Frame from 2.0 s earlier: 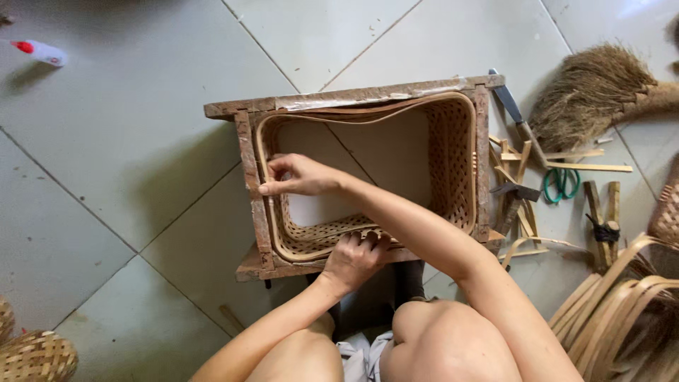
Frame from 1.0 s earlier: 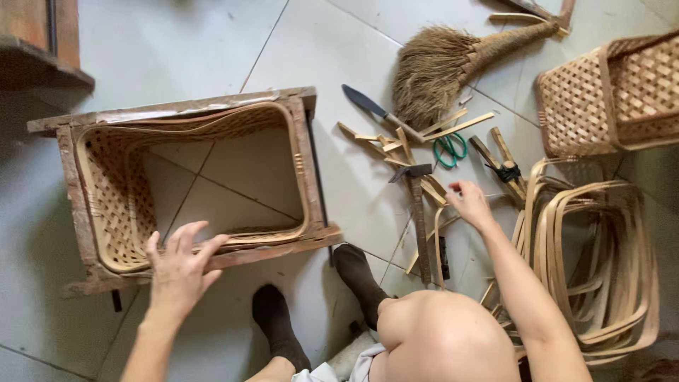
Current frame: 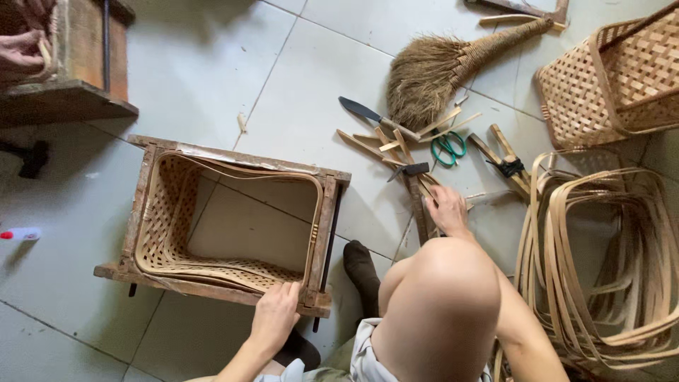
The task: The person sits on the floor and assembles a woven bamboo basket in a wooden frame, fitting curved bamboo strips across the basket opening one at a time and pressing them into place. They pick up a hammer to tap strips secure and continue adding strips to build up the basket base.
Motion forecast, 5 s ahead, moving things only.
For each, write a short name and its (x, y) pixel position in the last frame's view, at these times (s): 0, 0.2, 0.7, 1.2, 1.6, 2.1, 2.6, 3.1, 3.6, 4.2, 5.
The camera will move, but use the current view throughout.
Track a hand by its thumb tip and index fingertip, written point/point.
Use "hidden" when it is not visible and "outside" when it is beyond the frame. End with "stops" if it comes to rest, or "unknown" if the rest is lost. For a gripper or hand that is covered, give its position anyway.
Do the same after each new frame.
wooden frame holding a woven basket: (228, 225) (231, 225) (225, 240) (240, 233) (256, 222) (258, 226) (257, 226) (256, 225) (257, 223) (254, 219) (243, 228)
knife with dark blade and wooden handle: (380, 119) (380, 119) (380, 119) (392, 109) (426, 143) (378, 279) (358, 282) (376, 271) (362, 309) (359, 309) (585, 333)
left hand: (298, 312)/(296, 283) (322, 285)/(303, 244) (326, 261)/(307, 223) (312, 207)/(320, 208) (344, 183)/(345, 193) (365, 197)/(343, 179) (363, 198)/(344, 184) (357, 201)/(349, 192) (355, 217)/(342, 188) (351, 241)/(348, 192) (359, 237)/(341, 196)
right hand: (422, 195)/(427, 187) (410, 192)/(413, 181) (405, 153)/(405, 143) (383, 96)/(378, 83) (402, 123)/(402, 105) (367, 232)/(377, 231) (359, 230)/(366, 226) (357, 229)/(363, 238) (352, 255)/(361, 251) (352, 260)/(358, 259) (553, 242)/(547, 251)

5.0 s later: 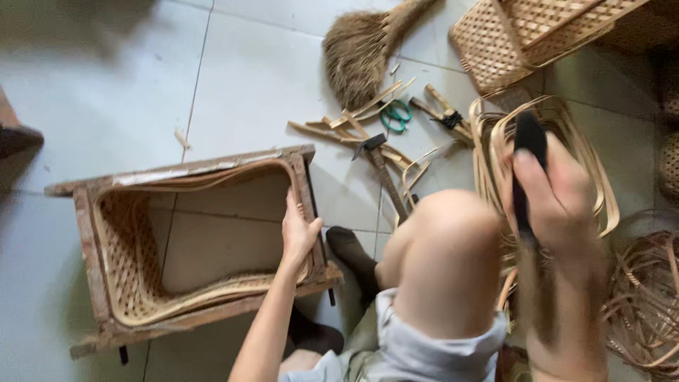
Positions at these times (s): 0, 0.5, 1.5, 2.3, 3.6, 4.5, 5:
wooden frame holding a woven basket: (198, 246) (208, 265) (220, 238) (189, 246) (189, 246) (189, 246) (212, 250)
knife with dark blade and wooden handle: (533, 228) (362, 228) stops
long wide bamboo strip: hidden hidden (330, 145) (359, 109) (222, 194) (224, 198) (220, 210)
left hand: (321, 219)/(293, 185) (322, 263)/(299, 230) (319, 227)/(296, 219) (268, 172)/(254, 155) (285, 190)/(280, 189) (285, 191)/(283, 192) (323, 253)/(318, 249)
right hand: (489, 166)/(486, 176) (362, 206)/(367, 209) (355, 173)/(358, 169) (356, 28)/(357, 36) (151, 187)/(136, 175) (169, 197)/(163, 188) (340, 86)/(340, 82)

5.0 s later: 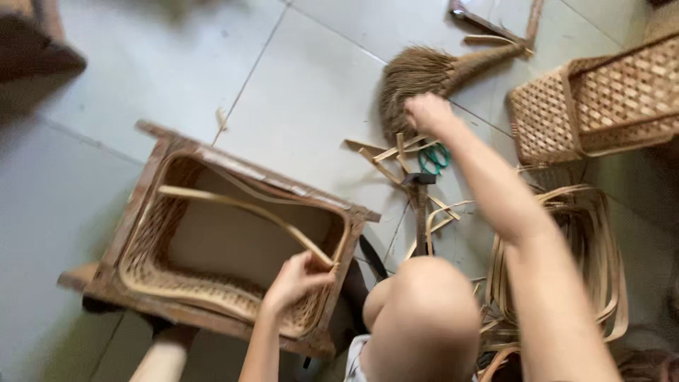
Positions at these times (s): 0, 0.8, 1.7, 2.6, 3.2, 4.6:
wooden frame holding a woven basket: (231, 244) (237, 228) (216, 233) (216, 233) (225, 202) (236, 223)
hammer: (420, 212) (420, 212) (420, 212) (420, 212) (420, 212) (445, 206)
long wide bamboo strip: (255, 210) (226, 180) stops
long thin bamboo strip: hidden (380, 51) (229, 209) (234, 214) (236, 202) (236, 202)
left hand: (331, 275)/(326, 268) (310, 277)/(306, 260) (319, 235)/(317, 229) (270, 206)/(279, 199) (54, 201)/(46, 180) (283, 288)/(273, 252)
right hand: (397, 118)/(397, 114) (366, 29)/(363, 32) (185, 176)/(203, 168) (216, 214)/(199, 196) (300, 274)/(289, 257) (439, 171)/(437, 163)

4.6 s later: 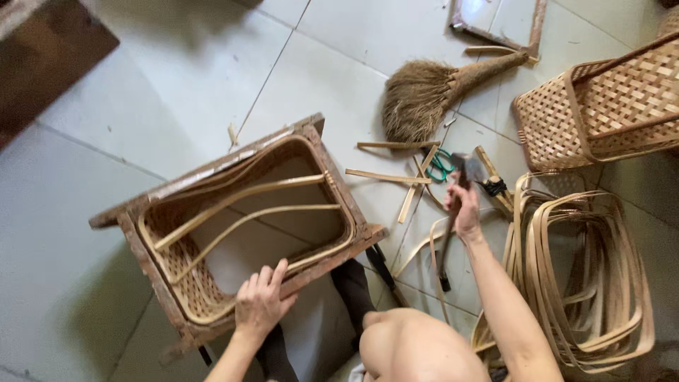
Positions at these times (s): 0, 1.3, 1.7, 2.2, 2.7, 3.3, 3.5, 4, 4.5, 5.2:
wooden frame holding a woven basket: (246, 231) (246, 224) (245, 225) (249, 222) (248, 222) (254, 221) (255, 213) (260, 209) (258, 208) (250, 205)
hammer: (454, 214) (399, 261) (391, 265) (392, 219) (364, 183) (325, 142) (292, 143) (148, 192) (149, 192) (221, 212)
left hand: (292, 297)/(282, 261) (298, 292)/(286, 262) (298, 290)/(286, 262) (299, 291)/(287, 261) (302, 287)/(290, 258) (309, 282)/(293, 255) (309, 272)/(295, 250) stops
right hand: (447, 180)/(445, 172) (382, 252)/(374, 235) (376, 259)/(366, 240) (371, 209)/(369, 193) (350, 173)/(350, 155) (314, 131)/(318, 122) (293, 133)/(293, 124) (152, 182)/(150, 172) (161, 183)/(159, 174) (239, 198)/(233, 205)

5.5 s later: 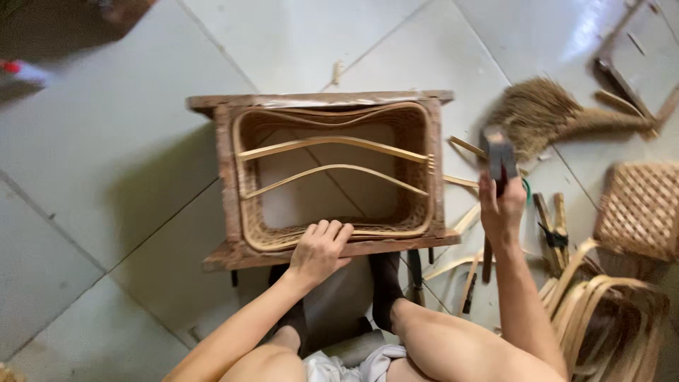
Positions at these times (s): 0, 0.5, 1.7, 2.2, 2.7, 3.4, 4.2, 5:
wooden frame holding a woven basket: (331, 175) (308, 188) (317, 182) (317, 187) (323, 188) (323, 188) (315, 190) (318, 185)
hammer: (494, 199) (463, 280) (481, 269) stops
short pale bamboo strip: (463, 183) (463, 183) (477, 179) (411, 187) (440, 137) (441, 129) (423, 185) (410, 185)
left hand: (348, 259)/(350, 227) (359, 263)/(349, 244) (357, 266)/(356, 240) (357, 265)/(355, 241) (331, 132)/(328, 122) (334, 139)/(328, 121) (350, 270)/(354, 240) (350, 140)/(349, 120)
right hand: (481, 175)/(483, 177) (445, 260)/(458, 252) (481, 98)/(466, 90) (402, 111)/(391, 119) (391, 124)/(385, 114) (377, 123)/(374, 102) (403, 118)/(391, 124) (380, 127)/(385, 130)

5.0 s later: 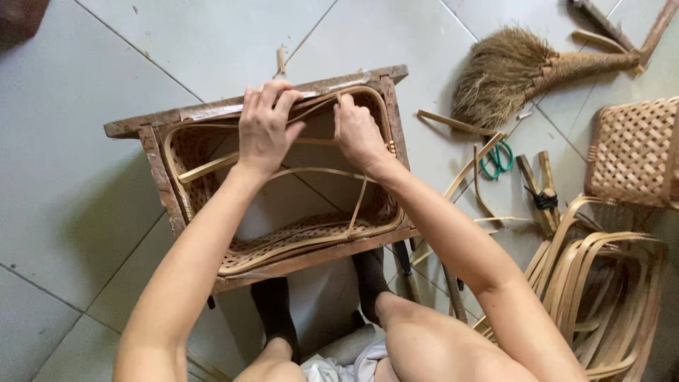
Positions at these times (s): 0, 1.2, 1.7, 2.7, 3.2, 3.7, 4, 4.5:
short pale bamboo strip: (365, 170) (349, 177) stops
short brown bamboo strip: (458, 124) (458, 129) (432, 88) (339, 169) (341, 175) (336, 174) (333, 171) (331, 183)
left hand: (305, 126)/(297, 104) (313, 273)/(305, 244) (312, 268)/(307, 243) (287, 120)/(285, 101) (284, 114)/(282, 103) (267, 120)/(260, 106) (252, 127)/(249, 112) (253, 137)/(240, 113)
right hand: (336, 105)/(344, 108) (427, 120)/(426, 107) (406, 35)/(407, 21) (319, 116)/(323, 107) (319, 127)/(320, 116) (302, 117)/(304, 89) (278, 115)/(264, 77) (307, 106)/(297, 74)

